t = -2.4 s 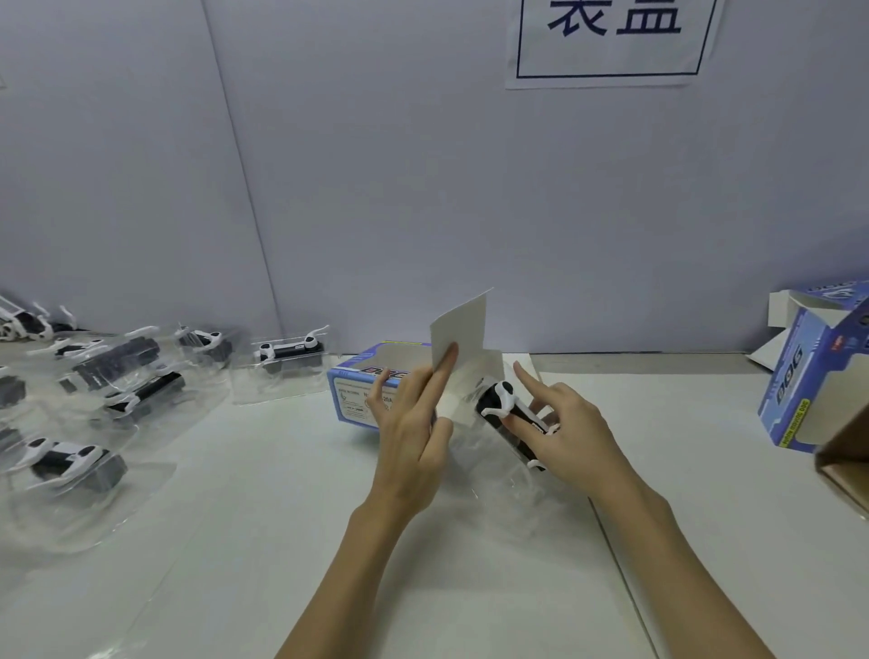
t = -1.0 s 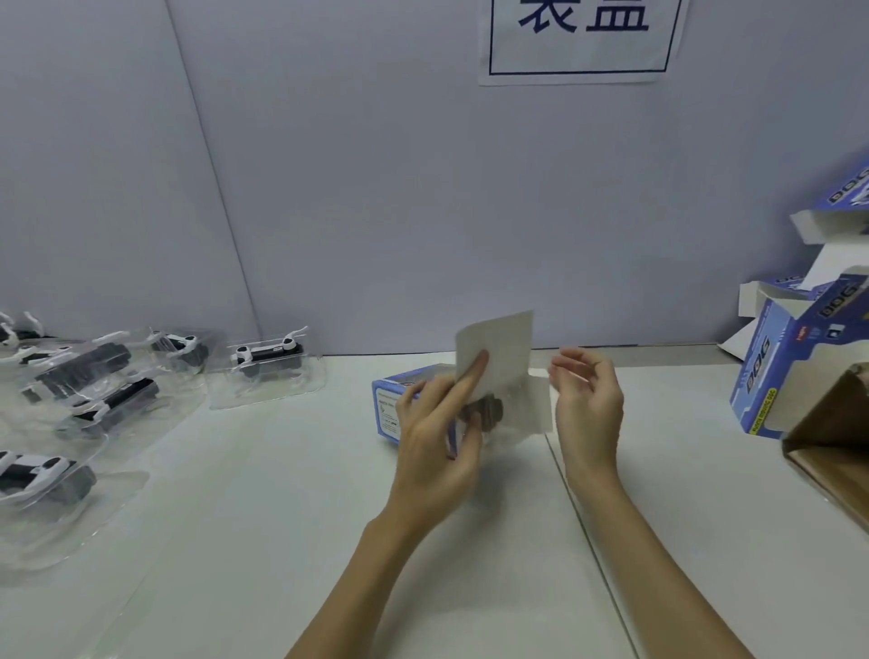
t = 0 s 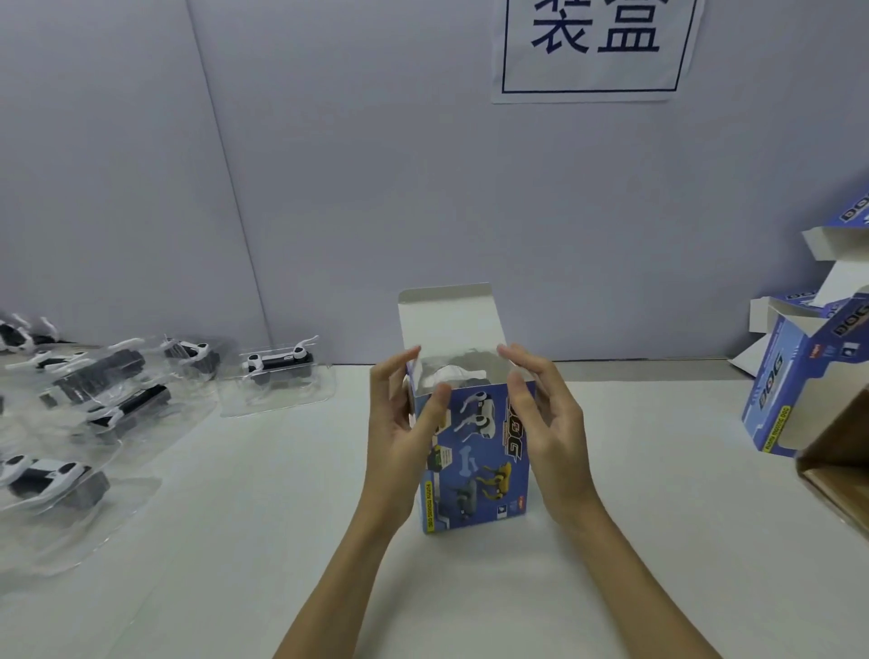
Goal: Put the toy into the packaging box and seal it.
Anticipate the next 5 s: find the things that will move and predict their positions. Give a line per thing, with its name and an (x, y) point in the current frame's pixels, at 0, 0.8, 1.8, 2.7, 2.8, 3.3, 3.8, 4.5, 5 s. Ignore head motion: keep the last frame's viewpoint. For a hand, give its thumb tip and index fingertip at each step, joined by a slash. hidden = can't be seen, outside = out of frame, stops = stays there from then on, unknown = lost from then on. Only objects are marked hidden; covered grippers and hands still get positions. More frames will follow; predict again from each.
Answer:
blue DOG packaging box: (470, 448) (472, 452) (468, 444) (424, 433) (421, 433) (421, 433) (419, 433) (406, 419) (407, 424)
left hand: (444, 379)/(417, 351) (446, 373)/(433, 378) (436, 385)/(428, 361) (519, 466)/(466, 351) (514, 464)/(459, 348) (515, 462)/(489, 382) (506, 454)/(480, 368) (497, 440)/(464, 372) (487, 435)/(467, 356)
right hand: (513, 375)/(503, 351) (519, 368)/(544, 319) (497, 387)/(506, 367) (498, 384)/(498, 345) (492, 384)/(490, 344) (496, 390)/(492, 346) (490, 390)/(477, 349) (488, 390)/(470, 350) (463, 410)/(465, 356)

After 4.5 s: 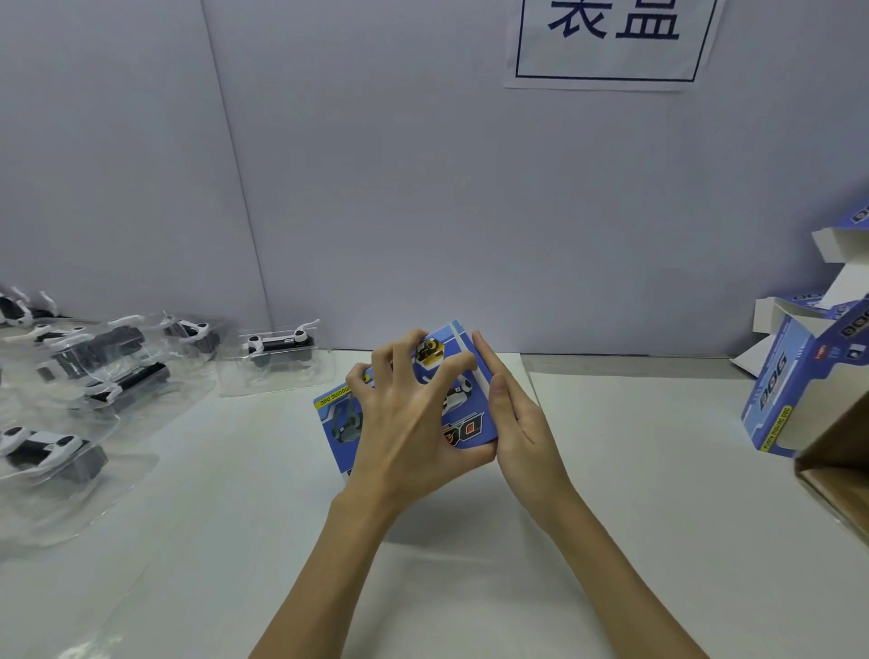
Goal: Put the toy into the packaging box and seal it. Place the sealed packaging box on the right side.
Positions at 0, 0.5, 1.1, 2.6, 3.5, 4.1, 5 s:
blue DOG packaging box: (407, 404) (408, 409) (402, 409) (454, 380) (456, 376) outside hidden
robot dog toy in clear tray: hidden hidden hidden (455, 370) (458, 363) outside hidden
blue DOG packaging box: (805, 382) (805, 382) (805, 382) (805, 382) (805, 382) (716, 374) (618, 366)
left hand: (497, 428)/(468, 359) (488, 422)/(471, 343) (477, 420)/(462, 346) (410, 369)/(409, 361) (430, 385)/(416, 364) (424, 392)/(457, 417) (432, 398)/(454, 417)
right hand: (491, 377)/(474, 337) (465, 396)/(469, 342) (452, 414)/(471, 355) (528, 367)/(526, 339) (509, 381)/(509, 403) (844, 314)/(828, 328) (679, 303)/(674, 301)

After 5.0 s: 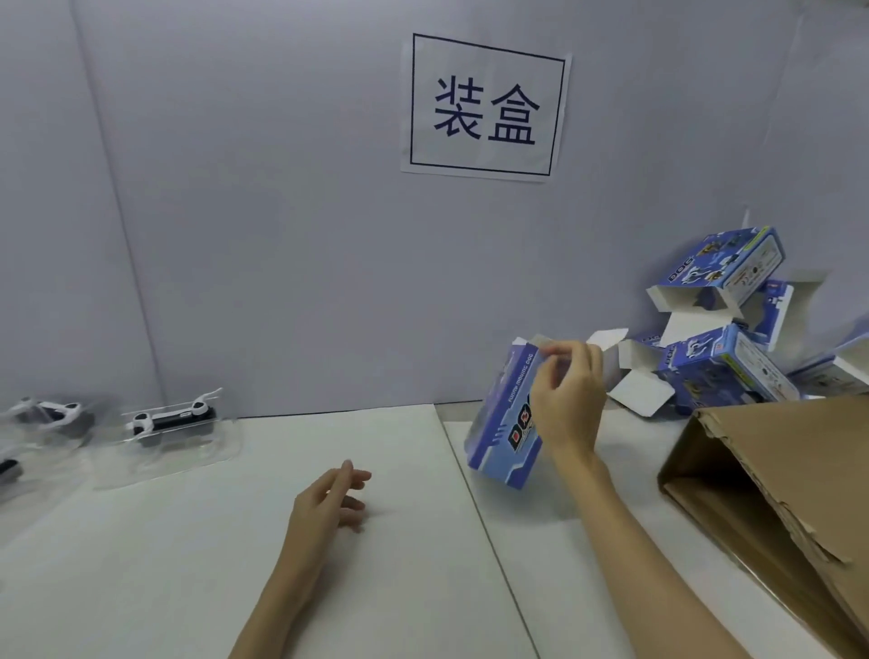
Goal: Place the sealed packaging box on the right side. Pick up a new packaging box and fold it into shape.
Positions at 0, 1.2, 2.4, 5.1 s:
blue DOG packaging box: (513, 414) (397, 496) (405, 506) (302, 466)
left hand: (348, 463)/(371, 480) (382, 449)/(340, 395) (369, 435)/(363, 414) (350, 494)/(353, 500)
right hand: (554, 356)/(550, 355) (425, 429)/(440, 385) (455, 415)/(434, 406) (405, 431)/(429, 430)

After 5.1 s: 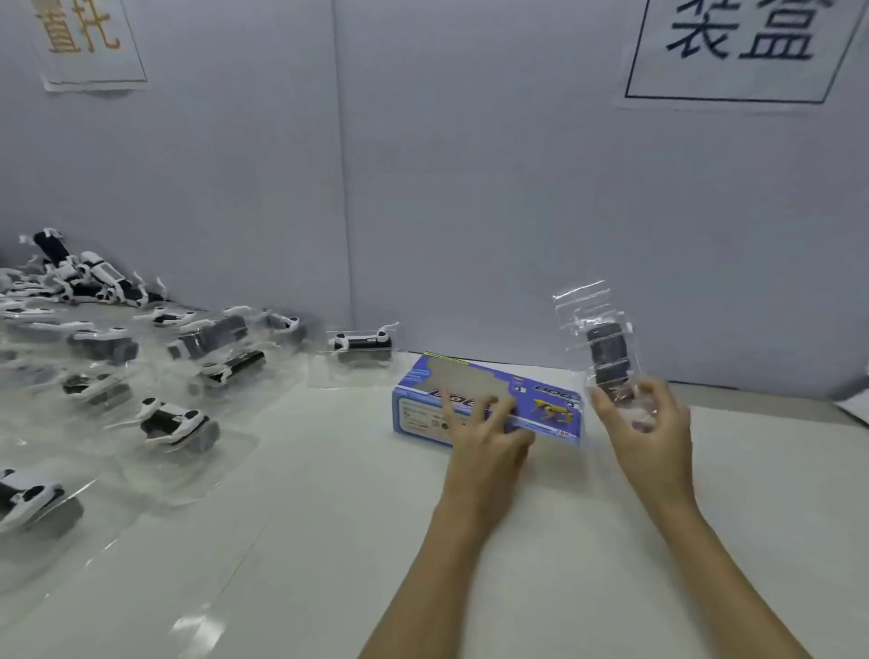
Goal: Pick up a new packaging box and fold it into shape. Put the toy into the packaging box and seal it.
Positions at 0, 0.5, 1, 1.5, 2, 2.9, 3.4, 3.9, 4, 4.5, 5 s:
blue DOG packaging box: (475, 404) (446, 393) (470, 391) (467, 382) (474, 387) (534, 406) (577, 413) (576, 446) stops
robot dog toy in clear tray: (610, 357) (628, 422) (584, 472) (590, 440) (583, 423) (577, 427) (577, 413) (580, 377) (576, 379) (580, 386) hidden
left hand: (517, 441)/(520, 447) (495, 411)/(489, 416) (491, 435)/(508, 378) (465, 412)/(476, 353) (484, 413)/(489, 351) (597, 442)/(565, 370) (589, 447)/(551, 351) (564, 401)/(531, 348) (557, 396)/(535, 347) (558, 378)/(551, 386) (567, 387)/(538, 363)
right hand: (590, 391)/(615, 396) (656, 412)/(647, 446) (613, 489)/(589, 432) (623, 455)/(602, 420) (612, 439)/(603, 402) (606, 439)/(613, 379) (611, 402)/(639, 387) (636, 391)/(642, 349) (639, 390)/(625, 355) (630, 383)/(634, 356) (659, 385)/(621, 368)

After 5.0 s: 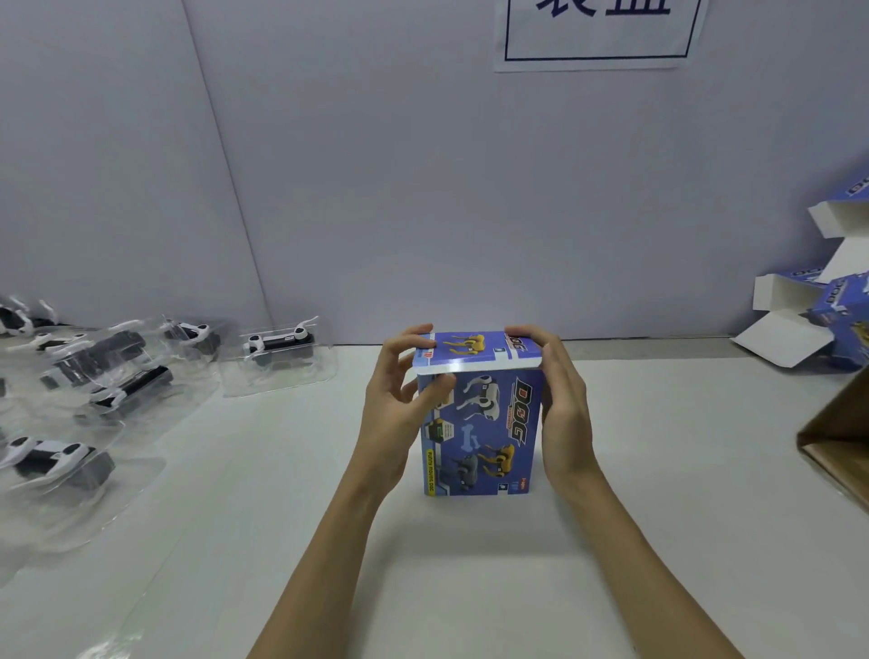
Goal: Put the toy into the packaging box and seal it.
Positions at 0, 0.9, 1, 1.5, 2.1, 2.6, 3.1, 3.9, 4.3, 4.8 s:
blue DOG packaging box: (478, 419) (479, 421) (478, 420) (446, 382) (434, 401) (435, 399) (434, 399) (427, 390) (416, 386) (415, 385)
left hand: (453, 360)/(432, 340) (453, 376)/(428, 344) (455, 372)/(430, 340) (520, 419)/(447, 327) (514, 440)/(464, 338) (515, 434)/(458, 335) (518, 435)/(461, 335) (508, 422)/(473, 344) (496, 409)/(442, 340) (494, 403)/(444, 335)
right hand: (548, 345)/(515, 334) (566, 341)/(516, 344) (547, 349)/(517, 343) (529, 352)/(511, 359) (500, 365)/(506, 328) (505, 365)/(505, 321) (504, 370)/(499, 323) (505, 364)/(505, 330) (496, 366)/(479, 333) (494, 369)/(484, 329)

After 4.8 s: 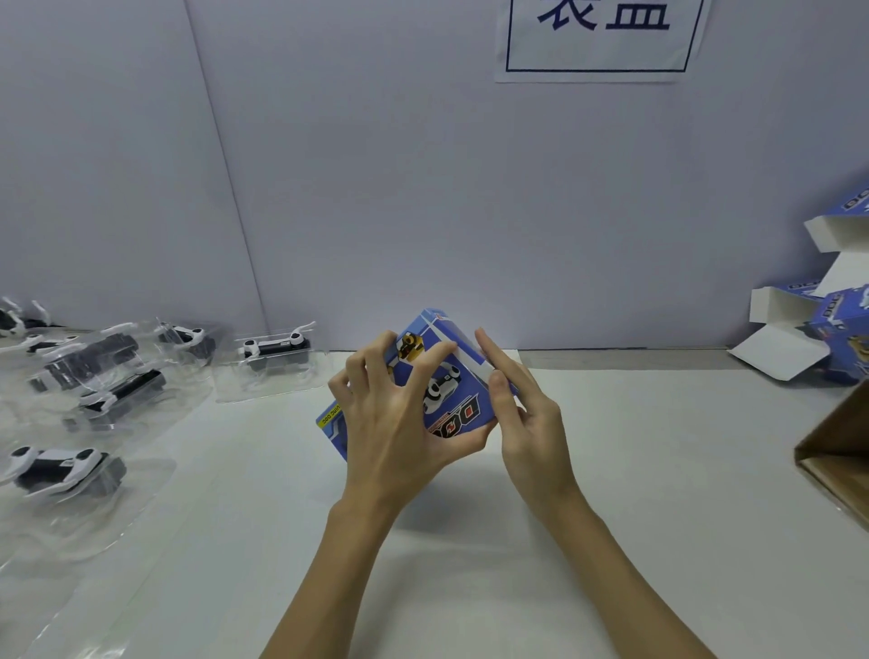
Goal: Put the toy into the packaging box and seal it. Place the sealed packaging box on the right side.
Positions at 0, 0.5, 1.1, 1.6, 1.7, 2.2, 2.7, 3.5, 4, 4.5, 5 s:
blue DOG packaging box: (411, 394) (412, 392) (412, 393) (415, 392) (414, 392) (413, 395) (464, 391) (463, 394) (463, 416) outside outside
left hand: (491, 413)/(442, 343) (491, 409)/(440, 340) (489, 414)/(445, 342) (484, 400)/(419, 324) (484, 397)/(409, 321) (484, 406)/(442, 334) (486, 430)/(418, 347) (420, 378)/(423, 378) (415, 371)/(427, 404) (387, 379)/(433, 404) (404, 387)/(439, 418)
right hand: (491, 378)/(482, 338) (507, 368)/(484, 333) (478, 389)/(481, 336) (468, 396)/(486, 344) (468, 395)/(481, 348) (467, 397)/(471, 351) (511, 384)/(525, 345) (495, 394)/(533, 343) (510, 382)/(525, 354) (826, 336)/(828, 362) (729, 341)/(727, 312)

